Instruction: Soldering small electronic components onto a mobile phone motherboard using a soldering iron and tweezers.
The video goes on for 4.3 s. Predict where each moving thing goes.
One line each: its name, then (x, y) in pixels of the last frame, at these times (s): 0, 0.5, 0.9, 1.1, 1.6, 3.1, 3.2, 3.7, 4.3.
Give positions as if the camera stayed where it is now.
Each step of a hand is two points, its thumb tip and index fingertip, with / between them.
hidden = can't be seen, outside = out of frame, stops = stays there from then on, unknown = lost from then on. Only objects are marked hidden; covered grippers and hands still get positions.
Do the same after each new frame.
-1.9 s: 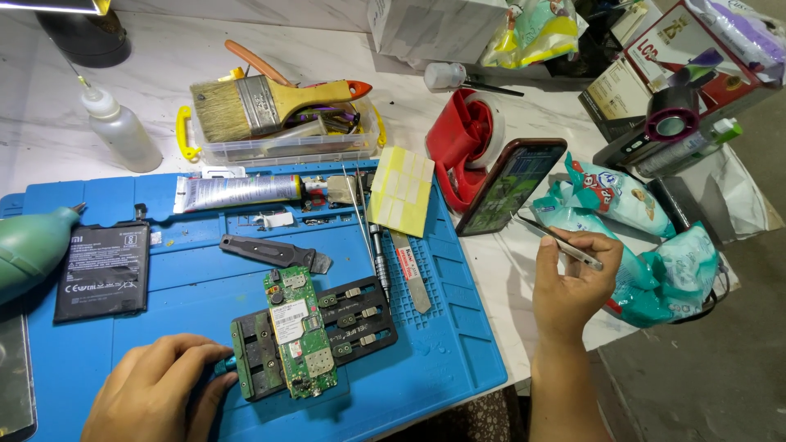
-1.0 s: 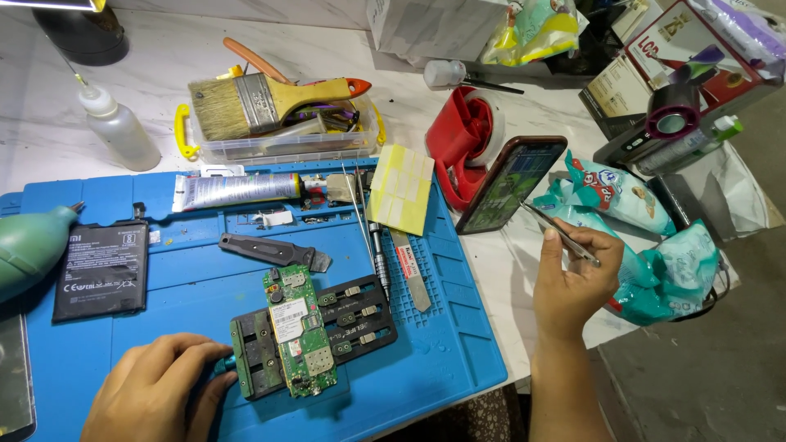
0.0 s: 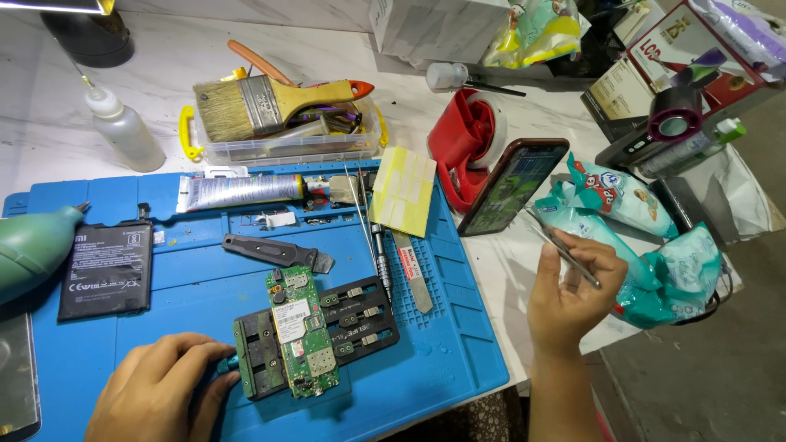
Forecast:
metal curved-tip tweezers: (565, 250) (446, 337) (390, 350) (388, 346) (390, 337) (394, 344) (394, 343) (392, 345) (390, 349)
left hand: (235, 372)/(229, 351) (234, 378)/(220, 361) (231, 375)/(216, 366) (231, 376)/(216, 370) (232, 375)/(221, 360) (218, 373)/(215, 362) stops
right hand: (552, 248)/(577, 257) (441, 343)/(449, 331) (388, 355)/(389, 349) (389, 350)/(389, 341) (390, 341)/(394, 332) (393, 348)/(397, 338) (393, 351)/(397, 339) (391, 351)/(395, 338) (389, 356)/(392, 343)

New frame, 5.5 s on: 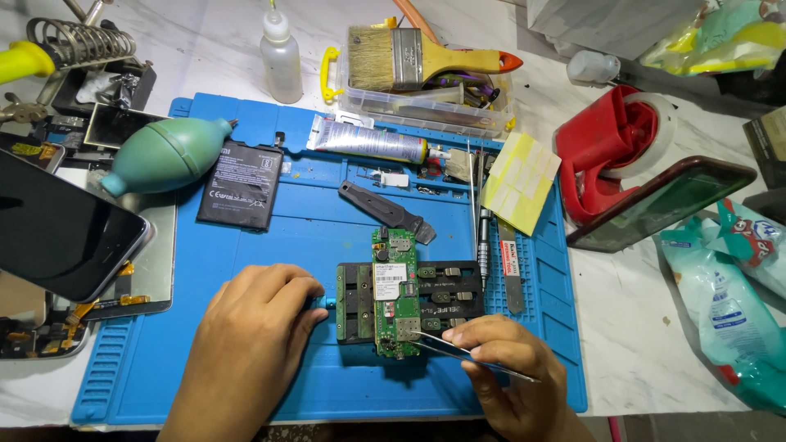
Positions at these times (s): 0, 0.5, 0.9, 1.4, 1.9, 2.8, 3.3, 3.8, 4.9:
metal curved-tip tweezers: (476, 357) (478, 353) (478, 354) (478, 354) (482, 351) (481, 355) (481, 358) (476, 355) (464, 367)
blue and yellow soldering iron: (17, 63) (17, 63) (17, 63) (17, 63) (17, 63) (12, 67) outside (265, 325) (291, 337)
left hand: (324, 311)/(316, 297) (324, 311)/(317, 295) (324, 311)/(316, 297) (327, 322)/(322, 293) (197, 315)/(204, 333) outside unknown
right hand: (469, 362)/(473, 353) (472, 357)/(479, 349) (473, 359)/(478, 350) (472, 359)/(476, 350) (474, 354)/(479, 340) (473, 360)/(479, 343) (470, 364)/(478, 350) (470, 363)/(476, 348) (455, 372)/(457, 363)

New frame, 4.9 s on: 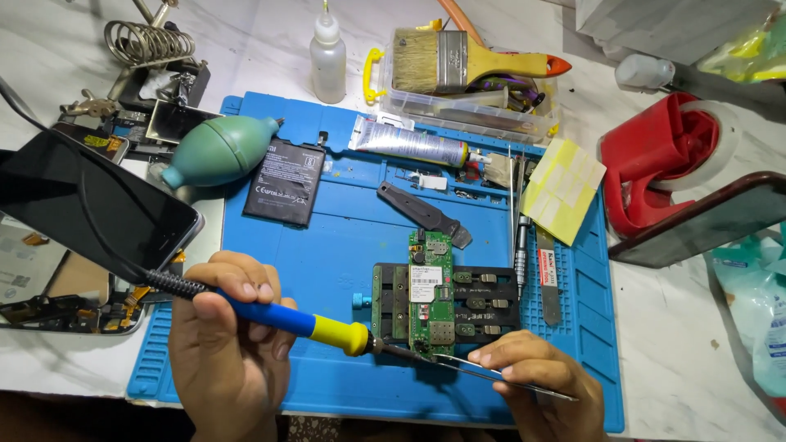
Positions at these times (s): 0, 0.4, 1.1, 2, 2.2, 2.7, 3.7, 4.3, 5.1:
metal curved-tip tweezers: (504, 376) (502, 376) (500, 374) (502, 376) (502, 374) (507, 376) outside (629, 358) (495, 373)
blue and yellow soldering iron: (329, 331) (336, 330) (334, 330) (331, 329) (331, 329) (326, 332) (302, 326) (268, 305) (285, 313)
left hand: (202, 295)/(248, 301) (214, 294)/(254, 300) (221, 294)/(257, 299) (220, 293)/(255, 298) (220, 296)/(257, 300) (228, 293)/(259, 297) (197, 293)/(220, 302) (149, 312)/(165, 310) (140, 322)/(176, 323)
right hand: (494, 380)/(498, 371) (495, 379)/(499, 370) (490, 378)/(498, 370) (495, 378)/(500, 372) (495, 378)/(500, 372) (501, 376)/(505, 374) (785, 300)/outside (617, 357)/(629, 349) (501, 391)/(507, 386)

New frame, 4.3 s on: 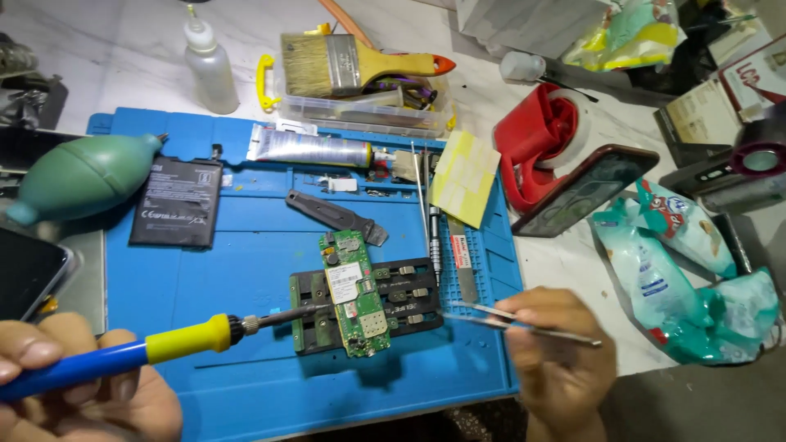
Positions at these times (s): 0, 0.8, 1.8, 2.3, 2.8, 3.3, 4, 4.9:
metal curved-tip tweezers: (521, 325) (409, 365) (405, 344) (388, 354) (387, 359) (388, 359) (454, 333) (456, 343)
blue and yellow soldering iron: (174, 343) (187, 351) (182, 353) (177, 357) (188, 350) (193, 342) outside outside
left hand: outside/(17, 376) outside/(26, 389) outside/(26, 380) outside/(20, 387) outside/(39, 375) outside/(46, 367) outside outside
right hand: (511, 327)/(520, 317) (417, 381)/(420, 375) (398, 356)/(399, 342) (383, 358)/(386, 347) (383, 359)/(388, 353) (382, 363)/(387, 353) (451, 336)/(461, 321) (453, 342)/(458, 333)

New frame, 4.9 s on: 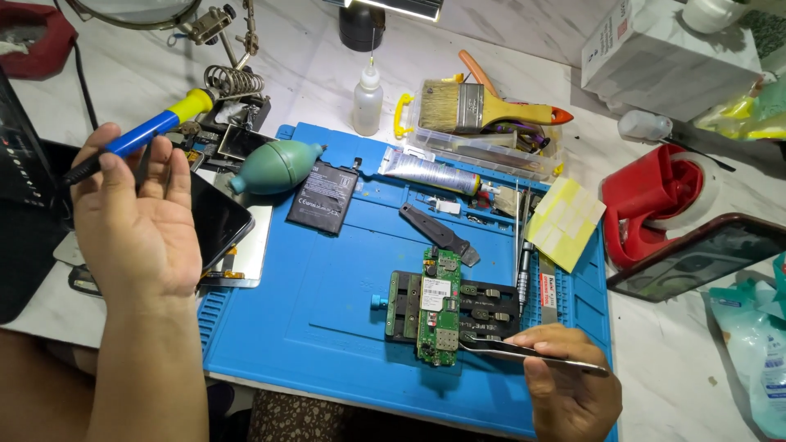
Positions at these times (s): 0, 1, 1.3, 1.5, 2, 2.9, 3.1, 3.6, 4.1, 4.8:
metal curved-tip tweezers: (534, 355) (492, 352) stops
left hand: (107, 152)/(109, 136) (374, 311)/(375, 301) (376, 312)/(371, 306) (371, 308)/(372, 301) (373, 320)/(371, 303) (369, 319)/(369, 307) (377, 306)/(382, 290) (372, 319)/(372, 305) (375, 311)/(375, 297) (380, 306)/(377, 295)
right hand: (531, 353)/(537, 347) (490, 360)/(496, 346) (489, 358)/(495, 348) stops

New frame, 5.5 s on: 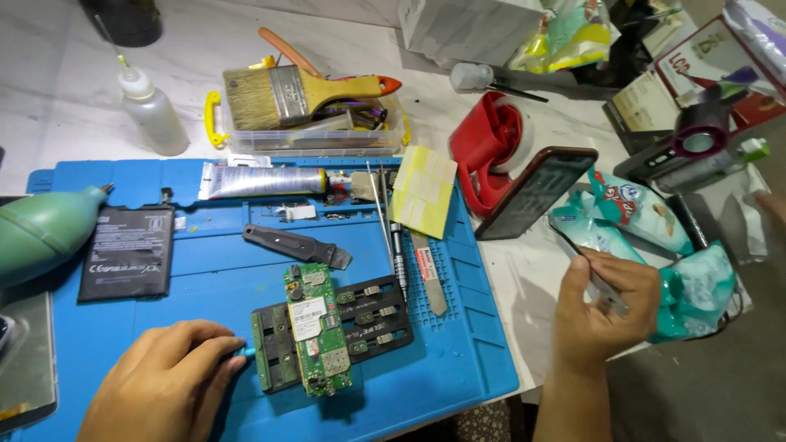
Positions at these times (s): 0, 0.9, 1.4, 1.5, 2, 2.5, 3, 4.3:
metal curved-tip tweezers: (592, 273) (585, 257) (583, 257) (583, 262) (483, 347) (358, 364) (415, 317) (440, 305)
left hand: (239, 360)/(237, 345) (241, 361)/(239, 344) (244, 365)/(240, 343) (244, 366)/(240, 342) (247, 371)/(232, 354) (242, 360)/(225, 365) (240, 366)/(221, 368) outside
right hand: (587, 255)/(597, 269) (581, 247)/(592, 259) (579, 249)/(593, 260) (576, 258)/(593, 265) (487, 355)/(494, 343) (403, 359)/(401, 353) (448, 309)/(458, 300) (470, 275)/(464, 281)

